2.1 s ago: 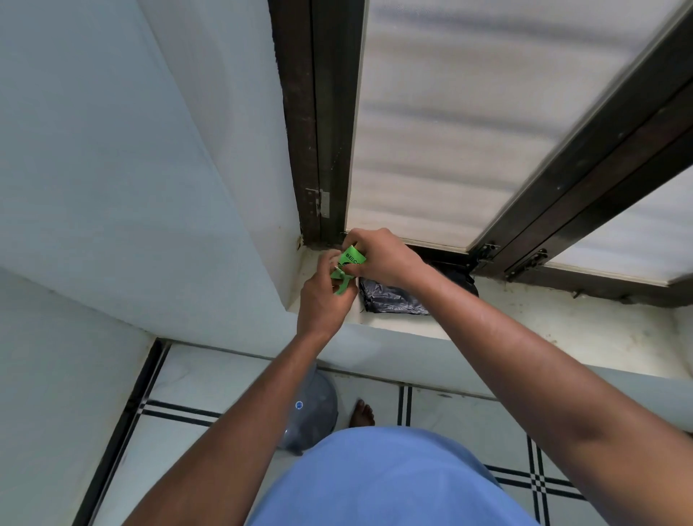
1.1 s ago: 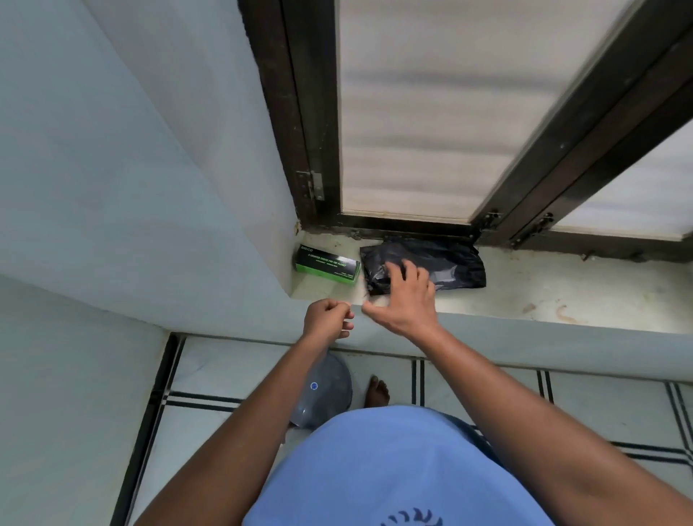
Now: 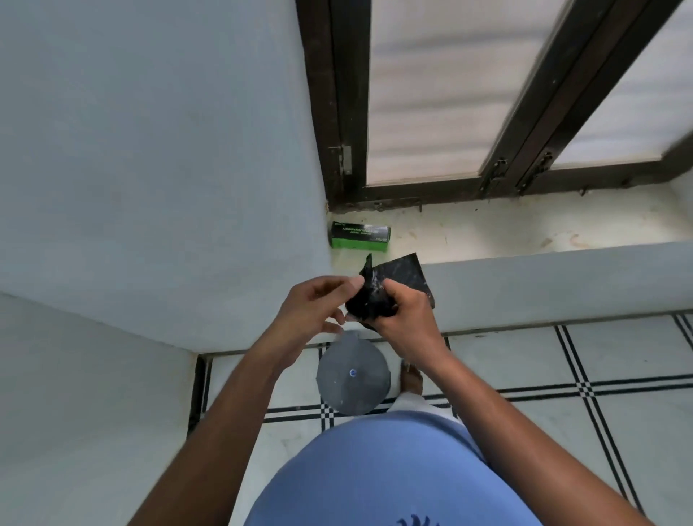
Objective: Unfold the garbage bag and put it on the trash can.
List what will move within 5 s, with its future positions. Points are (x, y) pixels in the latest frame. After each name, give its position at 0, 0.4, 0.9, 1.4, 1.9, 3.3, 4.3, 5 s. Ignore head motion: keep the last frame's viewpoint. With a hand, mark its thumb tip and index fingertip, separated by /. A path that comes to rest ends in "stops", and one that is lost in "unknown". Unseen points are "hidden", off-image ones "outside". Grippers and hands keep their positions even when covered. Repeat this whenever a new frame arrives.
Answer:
black garbage bag: (388, 287) (289, 395) (271, 452) (322, 476) (395, 503) outside (381, 499) outside
left hand: (357, 282)/(358, 290) (257, 352)/(264, 346) (257, 387)/(281, 381) (214, 389)/(233, 388) (325, 425)/(307, 398) (307, 491)/(294, 488) (290, 418)/(287, 417) (288, 458)/(285, 466)
right hand: (353, 316)/(376, 312) (346, 360)/(363, 380) (339, 363)/(336, 381) (422, 348)/(417, 356) (407, 352)/(399, 362) (445, 459)/(436, 470) (416, 410)/(412, 402) (424, 434)/(414, 436)

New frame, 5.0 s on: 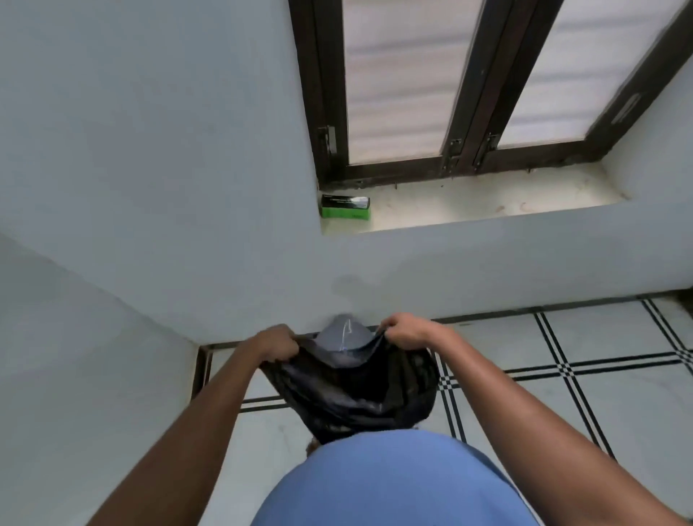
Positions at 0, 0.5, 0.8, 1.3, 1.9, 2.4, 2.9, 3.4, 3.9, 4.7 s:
black garbage bag: (355, 385) (347, 278) (364, 363) (413, 334) (406, 366) (382, 380) (368, 378) (351, 357) (337, 355) (328, 349)
left hand: (287, 360)/(284, 366) (309, 319)/(301, 327) (312, 314)/(317, 325) (381, 311)/(386, 316) (378, 340)/(386, 343) (363, 373)/(368, 371) (360, 377)/(366, 376) (343, 359)/(347, 357) (324, 349)/(330, 349) (311, 335)/(313, 333)
right hand: (397, 339)/(391, 347) (390, 311)/(392, 311) (399, 299)/(386, 303) (431, 298)/(429, 300) (407, 331)/(417, 355) (373, 366)/(365, 376) (363, 375)/(354, 387) (345, 354)/(336, 365) (334, 345)/(330, 355) (335, 336)/(335, 346)

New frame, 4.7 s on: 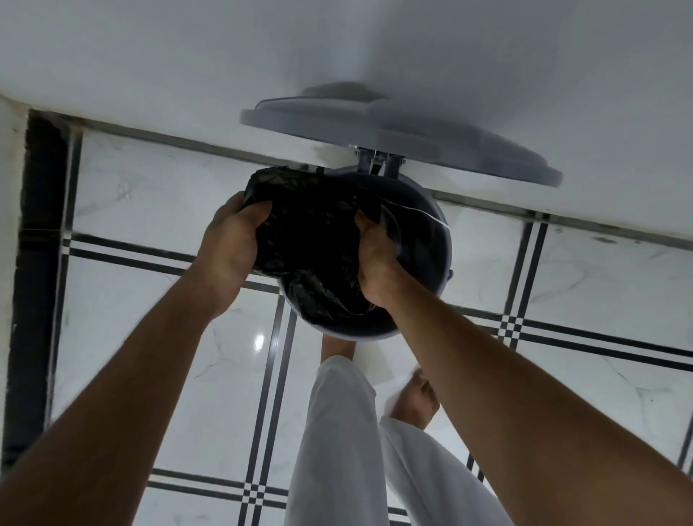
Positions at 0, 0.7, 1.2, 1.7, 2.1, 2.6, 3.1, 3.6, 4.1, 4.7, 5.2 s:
black garbage bag: (316, 244) (335, 264) (347, 260) (357, 238) (360, 234) (364, 241) (360, 245) (361, 251) (362, 250) (357, 247) (355, 248)
left hand: (268, 206)/(280, 193) (255, 241)/(243, 236) (256, 224)/(281, 234) (290, 171)/(289, 181) (308, 181)/(294, 194) (271, 234)/(279, 269) (261, 290)/(278, 277) (294, 342)/(287, 333) (296, 335)/(300, 338) (272, 268)/(272, 265) (258, 266)/(261, 256)
right hand: (345, 208)/(338, 224) (427, 230)/(415, 237) (451, 210)/(444, 209) (454, 183)/(444, 201) (435, 207)/(436, 213) (468, 238)/(456, 252) (463, 272)/(454, 272) (450, 274)/(450, 294) (450, 305)/(434, 306) (463, 254)/(454, 255) (455, 250)/(444, 248)

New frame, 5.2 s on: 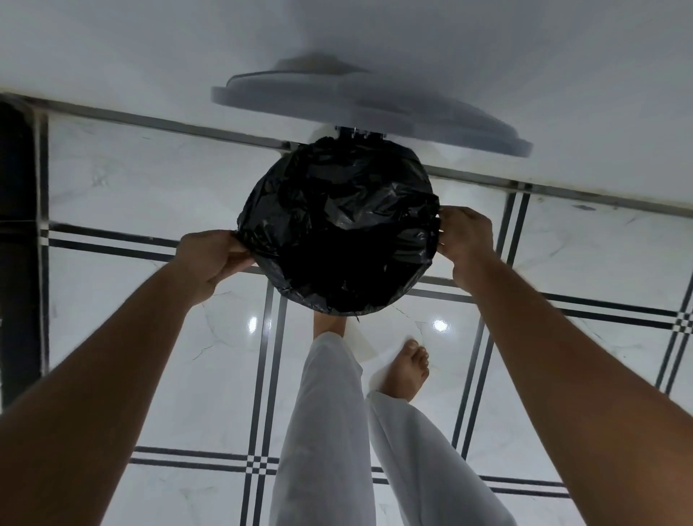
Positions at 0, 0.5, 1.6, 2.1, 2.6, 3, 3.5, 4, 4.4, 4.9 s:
black garbage bag: (341, 226) (337, 227) (342, 238) (343, 244) (343, 250) (343, 233) stops
left hand: (245, 248)/(247, 238) (251, 215)/(252, 223) (286, 184)/(289, 195) unknown
right hand: (438, 223)/(428, 221) (427, 202)/(428, 221) (427, 198)/(418, 212) unknown

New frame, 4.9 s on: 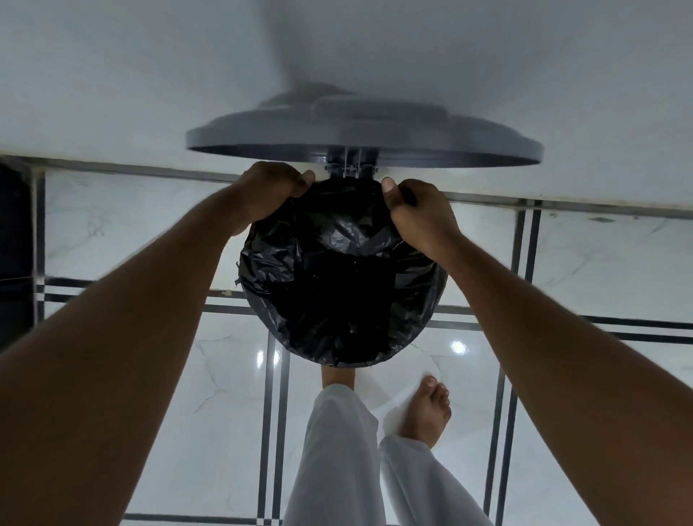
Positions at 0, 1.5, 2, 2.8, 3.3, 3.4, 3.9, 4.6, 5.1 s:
black garbage bag: (342, 271) (342, 270) (339, 271) (338, 266) (334, 267) (334, 268) (333, 259) (356, 259) (357, 255)
left hand: (314, 175)/(303, 197) (263, 324)/(283, 308) (229, 305)/(233, 287) (293, 216)/(275, 208) (280, 182)/(278, 211) (283, 180)/(287, 202) (279, 231)/(256, 228) (275, 227)/(275, 204) (271, 219)/(267, 200)
right hand: (387, 179)/(399, 212) (434, 286)/(417, 294) (442, 273)/(453, 254) (368, 222)/(402, 183) (397, 185)/(393, 202) (396, 178)/(395, 203) (339, 265)/(346, 283) (312, 275)/(331, 259) (302, 264)/(324, 251)

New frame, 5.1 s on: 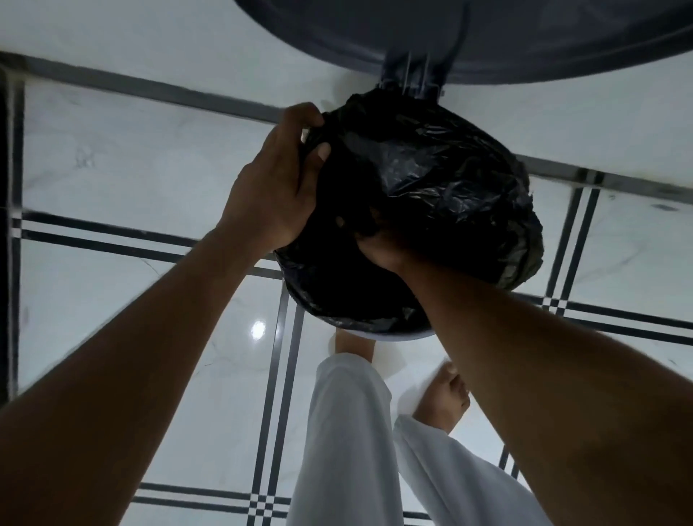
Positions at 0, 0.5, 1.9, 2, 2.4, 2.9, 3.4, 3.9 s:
black garbage bag: (409, 212) (406, 209) (389, 222) (382, 227) (379, 224) (395, 223) (396, 220) (389, 217)
left hand: (318, 147)/(313, 123) (325, 152)/(301, 115) (345, 348)/(342, 349) (345, 352)/(340, 354) (306, 319)/(312, 317) (267, 221)/(294, 229) (320, 116)/(313, 142) (329, 105)/(329, 125)
right hand: (336, 218)/(358, 208) (363, 256)/(357, 258) (490, 322)/(482, 330) (490, 334)/(481, 344) (536, 278)/(521, 270) (533, 223)/(526, 217) (522, 152)/(513, 153) (494, 130)/(479, 164)

